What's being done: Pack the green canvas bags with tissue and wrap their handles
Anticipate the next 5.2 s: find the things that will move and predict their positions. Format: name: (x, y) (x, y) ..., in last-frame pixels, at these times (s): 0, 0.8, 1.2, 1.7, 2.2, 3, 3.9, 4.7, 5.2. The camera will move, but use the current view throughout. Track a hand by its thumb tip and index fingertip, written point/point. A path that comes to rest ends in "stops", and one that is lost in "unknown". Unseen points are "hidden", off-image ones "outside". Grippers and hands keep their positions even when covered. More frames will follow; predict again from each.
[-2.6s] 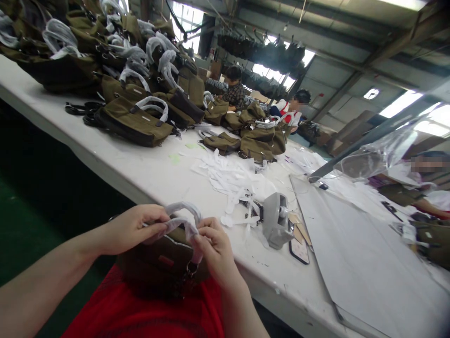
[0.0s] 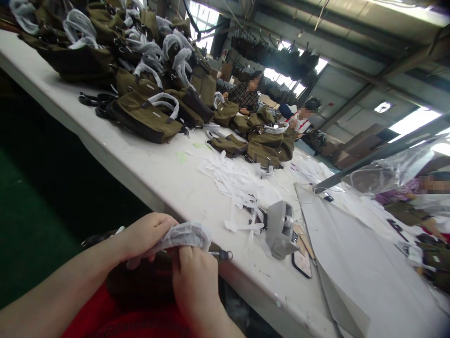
olive green canvas bag: (151, 272) (162, 275) (165, 279) (163, 271) (158, 282) (160, 285) hidden (193, 244) (193, 244)
white serrated plastic tie: hidden (191, 239) (195, 239) (192, 245) (194, 244) (199, 255) hidden (232, 210) (232, 210)
left hand: (179, 221)/(178, 238) (201, 223)/(192, 233) (201, 224)/(194, 238) (200, 229)/(195, 241) (201, 226)/(195, 244) (201, 243)/(192, 254) unknown
right hand: (182, 253)/(177, 256) (196, 227)/(197, 230) (197, 228)/(203, 229) (201, 223)/(197, 229) (202, 216)/(202, 228) (201, 229)/(196, 230) unknown

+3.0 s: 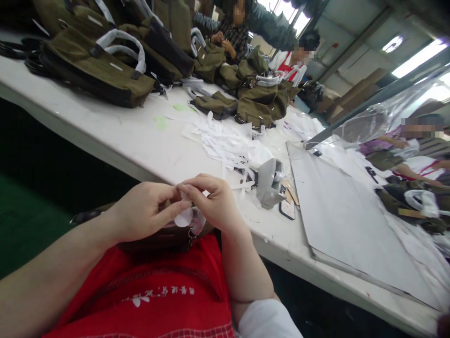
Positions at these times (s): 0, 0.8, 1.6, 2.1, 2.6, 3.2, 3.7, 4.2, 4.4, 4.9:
olive green canvas bag: (151, 241) hidden (181, 202) stops
white serrated plastic tie: (184, 211) hidden (220, 169) stops
leopard print bear charm: hidden hidden (199, 231) (199, 231) (199, 231) (199, 231) (199, 231) (195, 235) (197, 236) (190, 241)

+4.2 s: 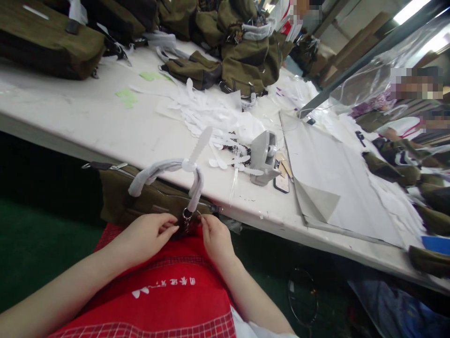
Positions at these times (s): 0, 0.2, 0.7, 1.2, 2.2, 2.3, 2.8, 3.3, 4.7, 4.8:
leopard print bear charm: (186, 225) (189, 225) (181, 233) (177, 234) (185, 232) (184, 232) (185, 235) (186, 235) hidden hidden
left hand: (178, 226)/(179, 226) (186, 228)/(187, 226) (185, 221)/(189, 222) (184, 221)/(188, 224) (185, 220)/(186, 224) (185, 220)/(186, 225) (182, 218)/(188, 217) (181, 222)/(186, 221) (184, 215)/(185, 219) (184, 216)/(186, 220)
right hand: (204, 221)/(197, 220) (199, 220)/(194, 229) (199, 226)/(191, 227) (197, 227)/(188, 228) (194, 220)/(191, 231) (191, 221)/(190, 231) (190, 222)/(189, 233) (191, 222)/(197, 234) (190, 224)/(185, 219) (191, 221)/(186, 222)

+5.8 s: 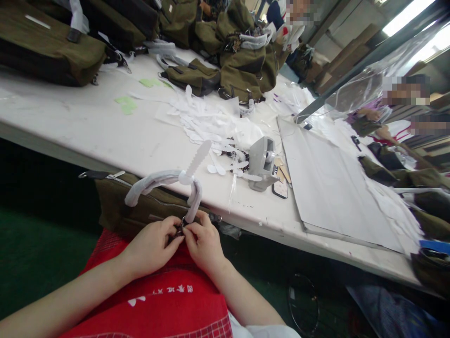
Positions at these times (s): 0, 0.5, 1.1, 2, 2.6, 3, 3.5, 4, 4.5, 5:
olive green canvas bag: (151, 205) (151, 205) (151, 205) (151, 205) (151, 205) (151, 205) (150, 205) (154, 208) (159, 209) (158, 208)
leopard print bear charm: (177, 235) (178, 231) (179, 233) (183, 232) (186, 231) (185, 232) (182, 233) hidden hidden hidden
left hand: (181, 233)/(183, 229) (174, 217)/(175, 220) (180, 221)/(180, 220) (179, 223)/(183, 222) (185, 223)/(188, 220) (188, 220)/(190, 226) (195, 209)/(192, 214) (194, 220)/(195, 227) (198, 231)/(195, 233) (196, 234)/(194, 235)
right hand: (187, 231)/(182, 235) (189, 232)/(185, 227) (195, 230)/(192, 223) (191, 230)/(189, 229) (193, 221)/(191, 226) (195, 220)/(194, 224) (221, 213)/(212, 218) (215, 215)/(210, 217) (207, 229)/(200, 235) (203, 231)/(198, 239)

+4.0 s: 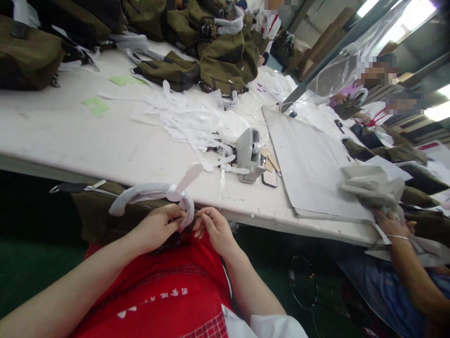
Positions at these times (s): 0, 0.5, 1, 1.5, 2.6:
left hand: (181, 221)/(183, 228) (186, 232)/(183, 235) (184, 236)/(183, 237) (185, 235)/(183, 235) (188, 232)/(181, 234)
right hand: (202, 214)/(198, 216) (195, 229)/(189, 236) (192, 232)/(187, 240) stops

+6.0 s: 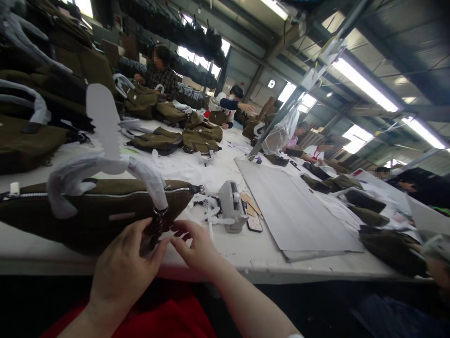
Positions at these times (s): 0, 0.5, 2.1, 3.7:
leopard print bear charm: (155, 233) (160, 231) (149, 240) (159, 232)
left hand: (162, 237)/(150, 221) (159, 231)/(153, 228) (150, 219)/(153, 220) unknown
right hand: (171, 239)/(171, 226) (169, 227)/(164, 235) (210, 186)/(216, 182) outside

